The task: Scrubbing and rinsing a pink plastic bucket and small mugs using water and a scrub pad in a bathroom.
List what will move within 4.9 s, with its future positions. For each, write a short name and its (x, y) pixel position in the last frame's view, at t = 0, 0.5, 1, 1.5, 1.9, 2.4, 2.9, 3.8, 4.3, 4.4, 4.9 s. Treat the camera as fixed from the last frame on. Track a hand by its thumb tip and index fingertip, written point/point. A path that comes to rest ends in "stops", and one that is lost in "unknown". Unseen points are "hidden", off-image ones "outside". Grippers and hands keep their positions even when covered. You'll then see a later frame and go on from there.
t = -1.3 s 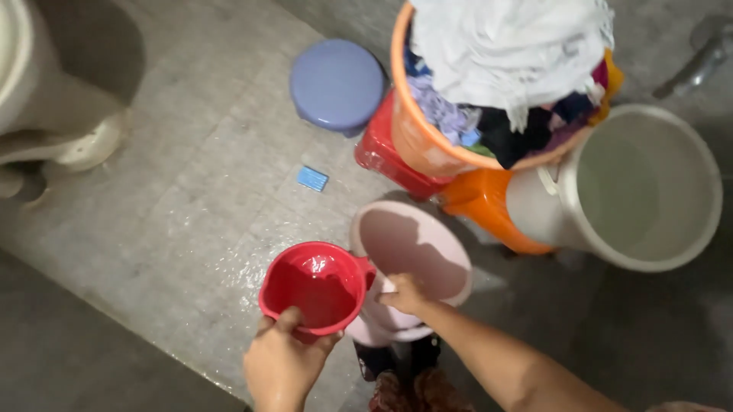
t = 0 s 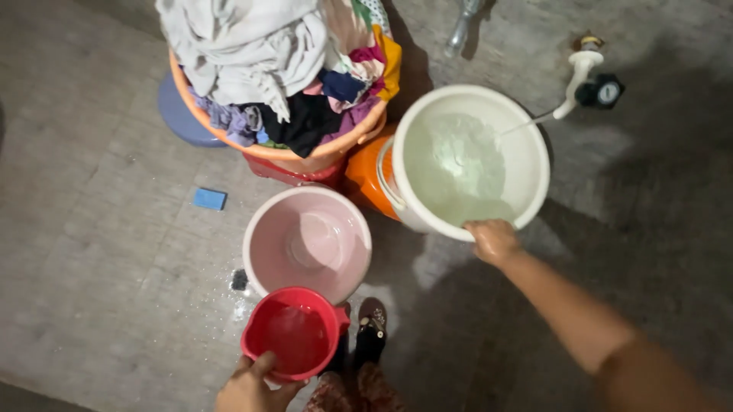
red plastic mug: (293, 333) (254, 346) (204, 410) outside outside (177, 368) (161, 364) outside outside outside outside
white plastic bucket: (467, 164) (421, 213) (366, 230) (362, 294) (366, 304) (367, 300) (360, 295) (311, 295) (63, 273) (57, 273) (117, 284)
left hand: (301, 383)/(279, 357) (278, 386)/(253, 368) outside outside outside (244, 381)/(219, 372) (234, 371)/(207, 362) outside outside outside (185, 402)/outside
right hand: (477, 243)/(466, 229) (479, 261)/(477, 258) (437, 236)/(439, 233) (407, 284)/(407, 286) (400, 293)/(397, 295) (372, 284)/(368, 283) (317, 275)/(317, 276) (293, 280)/(281, 288) (86, 313)/(80, 293) (82, 310)/(76, 294) (166, 307)/(158, 299)

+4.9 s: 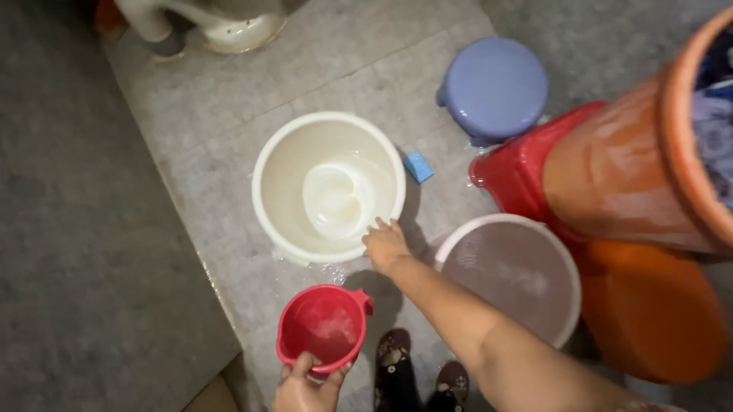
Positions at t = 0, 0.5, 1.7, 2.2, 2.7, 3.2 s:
red plastic mug: (324, 328) (428, 285) outside outside outside outside
left hand: (347, 365)/(321, 360) (371, 282)/(353, 295) (645, 405)/(597, 379) outside/(582, 364) outside outside
right hand: (366, 250)/(365, 238) (522, 285)/(519, 277) outside (680, 346)/(640, 347) (519, 381)/(525, 343) outside

